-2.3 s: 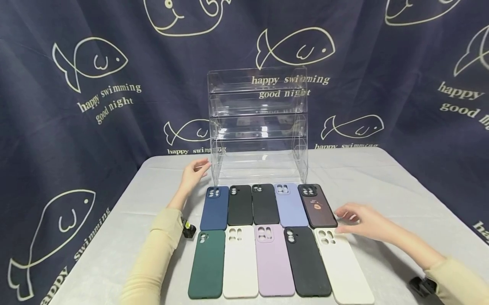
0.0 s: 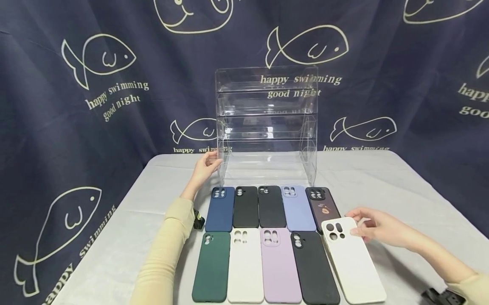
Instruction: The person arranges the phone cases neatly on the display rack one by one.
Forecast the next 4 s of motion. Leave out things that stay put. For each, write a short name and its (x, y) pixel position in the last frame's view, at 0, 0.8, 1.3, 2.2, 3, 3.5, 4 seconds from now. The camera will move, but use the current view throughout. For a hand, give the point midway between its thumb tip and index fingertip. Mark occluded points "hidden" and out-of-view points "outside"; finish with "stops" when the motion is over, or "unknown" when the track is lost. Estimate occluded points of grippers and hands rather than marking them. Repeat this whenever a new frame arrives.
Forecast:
white phone case: (352, 258) (340, 220) (335, 198) (329, 142) (323, 97) (314, 78) (310, 58)
right hand: (354, 225) (352, 193) (350, 173) (348, 116) (346, 71) (338, 54) (332, 33)

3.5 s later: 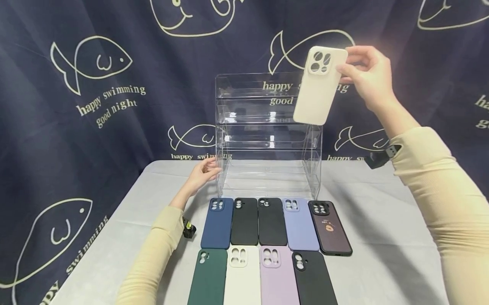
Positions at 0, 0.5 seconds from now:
white phone case: (320, 86) (316, 64)
right hand: (347, 60) (341, 37)

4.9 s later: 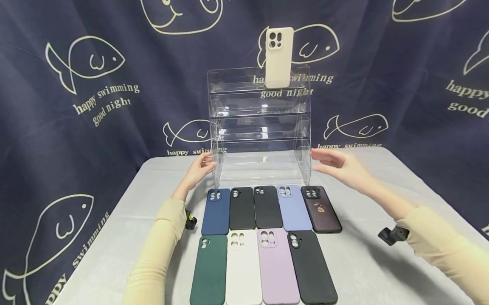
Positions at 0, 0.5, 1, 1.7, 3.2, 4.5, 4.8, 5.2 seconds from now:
black phone case: (312, 266) (312, 266) (312, 266) (314, 270) (315, 269) (313, 226) (311, 217) (307, 207)
right hand: (319, 159) (314, 191) (313, 219) (314, 239) (322, 241) (325, 201) (323, 192) (320, 182)

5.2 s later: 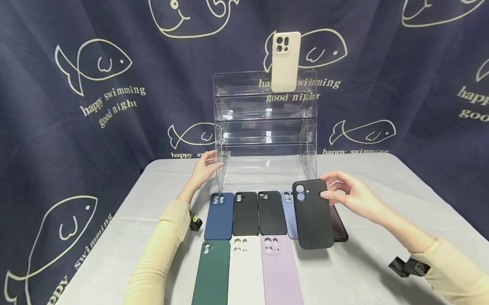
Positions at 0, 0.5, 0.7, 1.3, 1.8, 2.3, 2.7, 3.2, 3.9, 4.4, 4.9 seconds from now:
black phone case: (313, 213) (308, 194) (306, 186) (298, 155) (290, 128) (281, 104) (280, 86) (273, 68) (259, 58) (254, 56) (251, 67)
right hand: (326, 188) (323, 170) (321, 162) (314, 132) (306, 103) (298, 79) (298, 61) (290, 44) (276, 33) (269, 31) (267, 42)

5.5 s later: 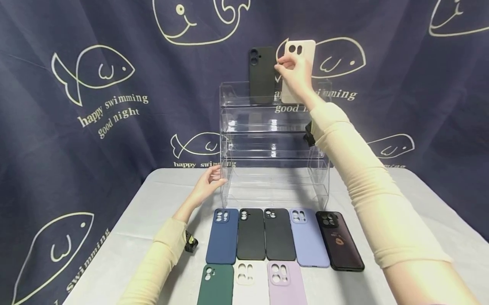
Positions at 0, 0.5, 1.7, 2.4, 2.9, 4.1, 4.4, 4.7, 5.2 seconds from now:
lilac phone case: (287, 290) (287, 290) (287, 290) (287, 290) (287, 290) (287, 290) (287, 290) (287, 290) outside
right hand: (283, 62) (290, 68) (311, 104) (309, 141) (310, 177) (300, 247) (297, 262) (298, 272) (304, 279)

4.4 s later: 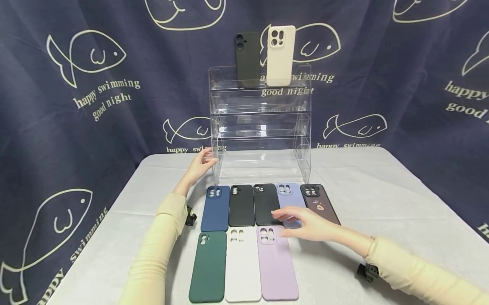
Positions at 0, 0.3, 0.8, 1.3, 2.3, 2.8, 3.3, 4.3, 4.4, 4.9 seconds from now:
lilac phone case: (277, 262) (277, 262) (280, 268) (281, 270) (283, 249) (285, 234) (289, 213) (293, 159) (293, 154) (295, 126)
right hand: (281, 224) (282, 232) (287, 237) (291, 246) (296, 222) (296, 206) (303, 185) (312, 133) (312, 127) (314, 99)

